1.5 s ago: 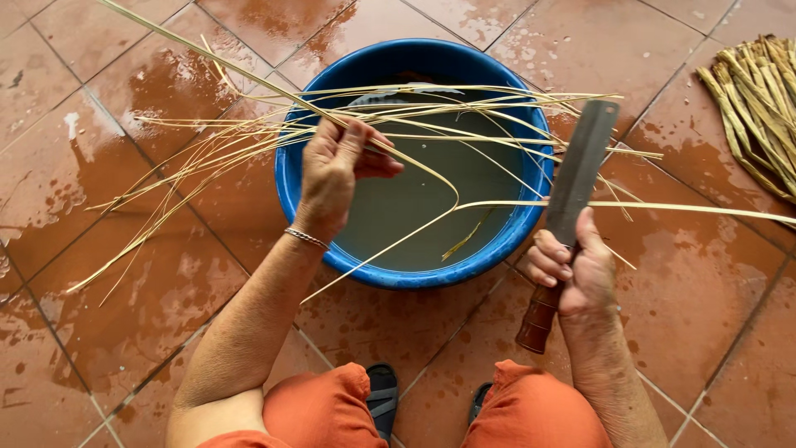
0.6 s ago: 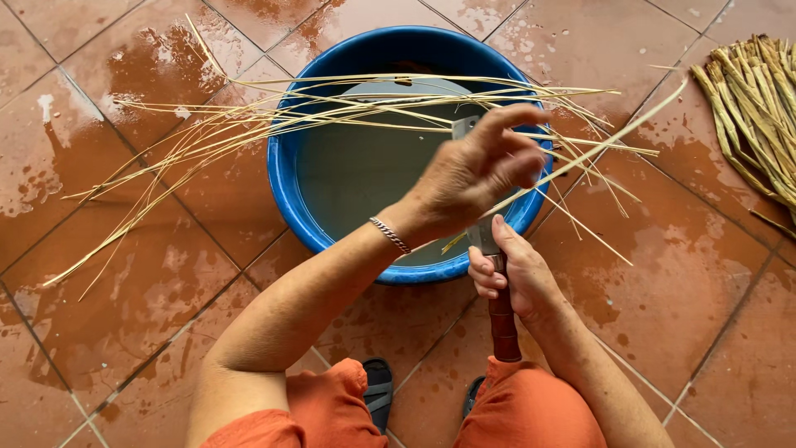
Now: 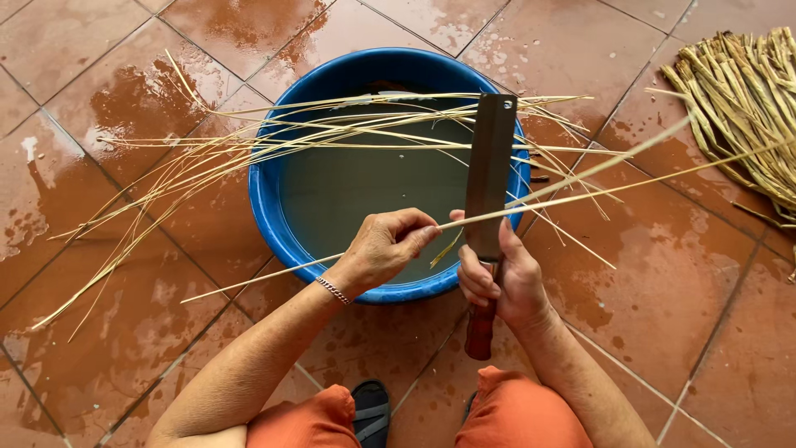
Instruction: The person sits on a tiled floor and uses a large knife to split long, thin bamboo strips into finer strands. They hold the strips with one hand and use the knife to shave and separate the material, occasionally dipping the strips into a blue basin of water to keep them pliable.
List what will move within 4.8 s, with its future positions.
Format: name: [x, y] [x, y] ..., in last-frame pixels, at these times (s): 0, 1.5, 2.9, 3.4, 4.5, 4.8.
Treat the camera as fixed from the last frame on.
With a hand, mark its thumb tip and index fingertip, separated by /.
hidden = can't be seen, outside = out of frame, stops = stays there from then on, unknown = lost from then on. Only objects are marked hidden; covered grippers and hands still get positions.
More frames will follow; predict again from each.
large knife with wooden handle: [486, 218] [499, 234] hidden [586, 228] [567, 205] [585, 207]
long thin bamboo strip: [454, 224] [466, 250] [320, 343] [458, 285] [407, 225] [402, 221]
left hand: [435, 231]/[436, 233] [433, 254]/[428, 257] [347, 322]/[354, 303] [387, 249]/[379, 245] [389, 228]/[389, 226] [384, 223]/[385, 224]
right hand: [512, 215]/[452, 217] [522, 246]/[441, 248] unknown

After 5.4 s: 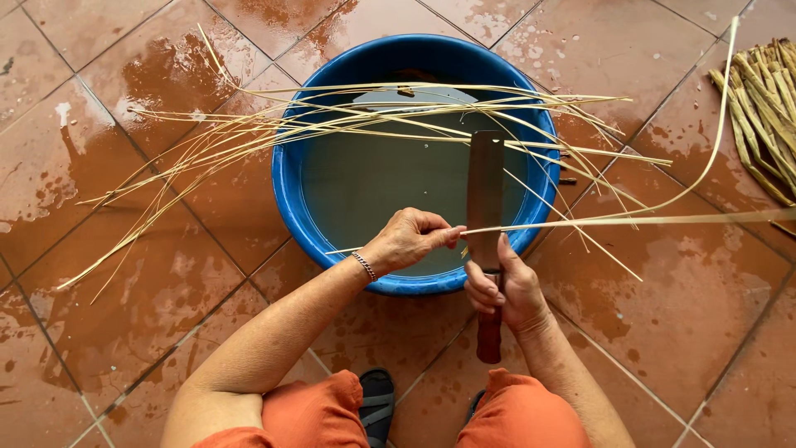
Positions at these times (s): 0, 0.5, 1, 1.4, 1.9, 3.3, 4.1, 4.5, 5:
large knife with wooden handle: [485, 236] [457, 265] [449, 251] [409, 277] [415, 311] [504, 204] [494, 176] [490, 170] [480, 182]
long thin bamboo strip: [498, 229] [516, 223] [533, 194] [555, 139] [412, 116] [272, 272] stops
long thin bamboo strip: hidden hidden hidden hidden hidden [282, 149] [251, 145] [254, 202] [243, 225]
left hand: [457, 233]/[453, 242] [496, 227]/[492, 206] [517, 201]/[514, 202] [551, 144]/[554, 145] [383, 136]/[383, 136] [313, 145]/[309, 134] [263, 141]/[260, 143] [229, 208]/[228, 214] [226, 237]/[224, 238]
right hand: [508, 231]/[460, 233] [469, 240]/[448, 260] [462, 232]/[444, 256] [416, 265]/[393, 274] [426, 303]/[397, 306] [524, 187]/[485, 198] [508, 160]/[468, 171] [509, 152]/[465, 160] [495, 165]/[463, 177]

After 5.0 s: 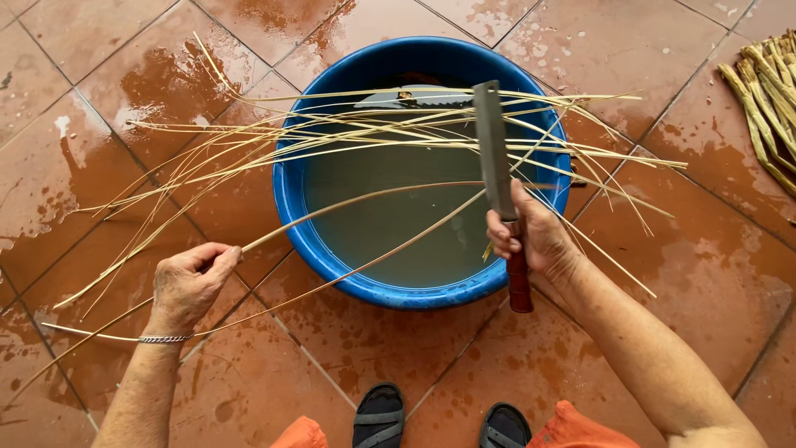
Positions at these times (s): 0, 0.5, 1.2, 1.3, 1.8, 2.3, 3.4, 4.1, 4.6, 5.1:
large knife with wooden handle: [500, 193] [442, 242] [459, 246] [473, 236] [451, 259] [456, 256] [449, 263] [452, 251] [444, 262] [443, 252]
long thin bamboo strip: [255, 244] [260, 282] [308, 287] [307, 288] [319, 290] [319, 294] [318, 297] [318, 287] [320, 293] [330, 294]
left hand: [237, 254]/[235, 254] [372, 255]/[374, 225] [418, 252]/[418, 251] [417, 255]/[420, 252] [418, 264]/[425, 263] [417, 262]/[429, 262] [423, 270]/[425, 273] [416, 268]/[415, 270] [420, 272]/[418, 281] [420, 262]/[422, 265]
right hand: [517, 175]/[481, 186] [463, 230]/[423, 235] [481, 243]/[431, 240] [496, 240]/[444, 230] [477, 262]/[426, 254] [482, 259]/[430, 256] [473, 265]/[425, 264] [476, 242]/[417, 258] [468, 247]/[418, 269] [463, 242]/[425, 257]

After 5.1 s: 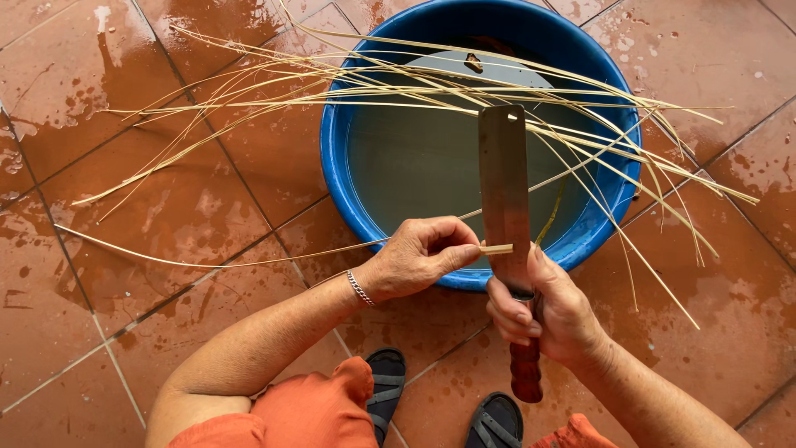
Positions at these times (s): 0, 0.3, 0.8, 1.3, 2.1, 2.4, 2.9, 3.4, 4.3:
large knife with wooden handle: [510, 249] [496, 253] [487, 254] [513, 251] [507, 255] [498, 252] [475, 251] [499, 236] [483, 255]
long thin bamboo strip: [373, 264] [392, 259] [396, 261] [367, 255] [367, 257] [368, 260] [370, 255] [415, 249] [427, 251]
left hand: [475, 252]/[473, 255] [475, 257]/[454, 249] [480, 251]/[467, 252] [464, 255]/[462, 258] [471, 258]/[467, 262] [473, 252]/[466, 252] [478, 257]/[450, 263] [417, 255]/[420, 265] [428, 248]/[429, 245]
right hand: [538, 244]/[486, 249] [520, 247]/[476, 258] [510, 247]/[485, 268] [546, 240]/[472, 252] [541, 247]/[475, 262] [528, 249]/[476, 254] [500, 248]/[469, 265] [521, 220]/[489, 240] [503, 242]/[469, 261]

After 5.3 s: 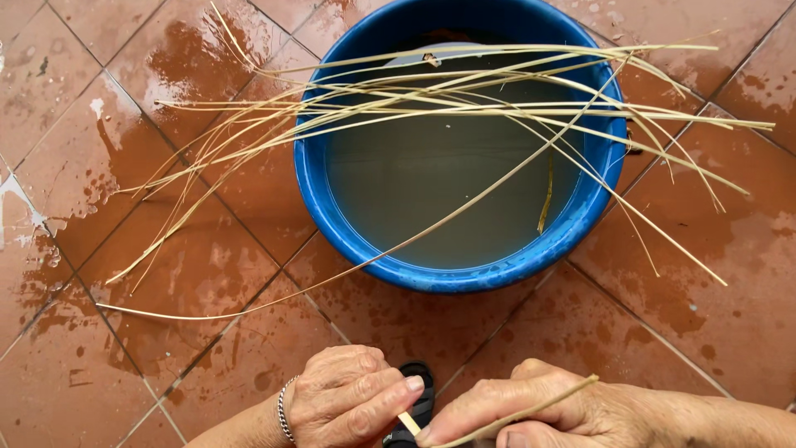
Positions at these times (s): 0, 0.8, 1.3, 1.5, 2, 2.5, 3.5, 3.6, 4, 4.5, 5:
large knife with wooden handle: hidden [491, 245] [514, 188] [523, 177] [555, 159] [428, 241] [486, 191] [486, 187] [509, 174] [520, 170] [457, 224]
long thin bamboo strip: [412, 426] [403, 332] [391, 271] [385, 259] [373, 234] [414, 237] [410, 203] [409, 200] [401, 195] [384, 185] [422, 209]
left hand: [412, 401]/[410, 380] [393, 339]/[363, 340] [378, 278]/[352, 280] [372, 263]/[367, 264] [369, 239]/[365, 241] [412, 240]/[384, 248] [406, 208]/[391, 212] [407, 207]/[390, 212] [400, 198]/[384, 201] [383, 184]/[381, 182] [418, 210]/[418, 214]
right hand: [506, 430]/[442, 437] [527, 247]/[475, 270] [535, 172]/[507, 195] [542, 157]/[514, 177] [571, 139]/[519, 150] [442, 228]/[420, 257] [499, 167]/[465, 179] [498, 163]/[468, 176] [517, 149]/[499, 168] [536, 145]/[496, 157] [475, 199]/[424, 216]

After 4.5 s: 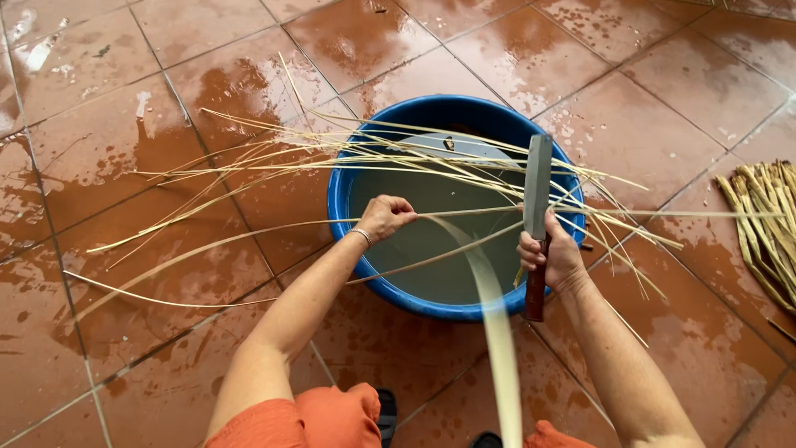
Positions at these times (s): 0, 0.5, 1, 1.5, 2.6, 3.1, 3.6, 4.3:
large knife with wooden handle: [535, 224] [496, 242] [481, 281] hidden [549, 242] [554, 233] [545, 233] [481, 247]
long thin bamboo strip: [420, 215] [466, 229] [472, 302] [467, 384] [457, 271] [468, 256] [438, 248] [459, 244]
left hand: [415, 217]/[412, 216] [460, 231]/[456, 236] [455, 293]/[443, 291] [408, 343]/[401, 321] [433, 265]/[428, 264] [422, 248]/[419, 248] [436, 251]/[435, 252] [427, 246]/[432, 247]
right hand: [550, 208]/[517, 212] [514, 225]/[470, 233] [528, 308]/[474, 313] unknown

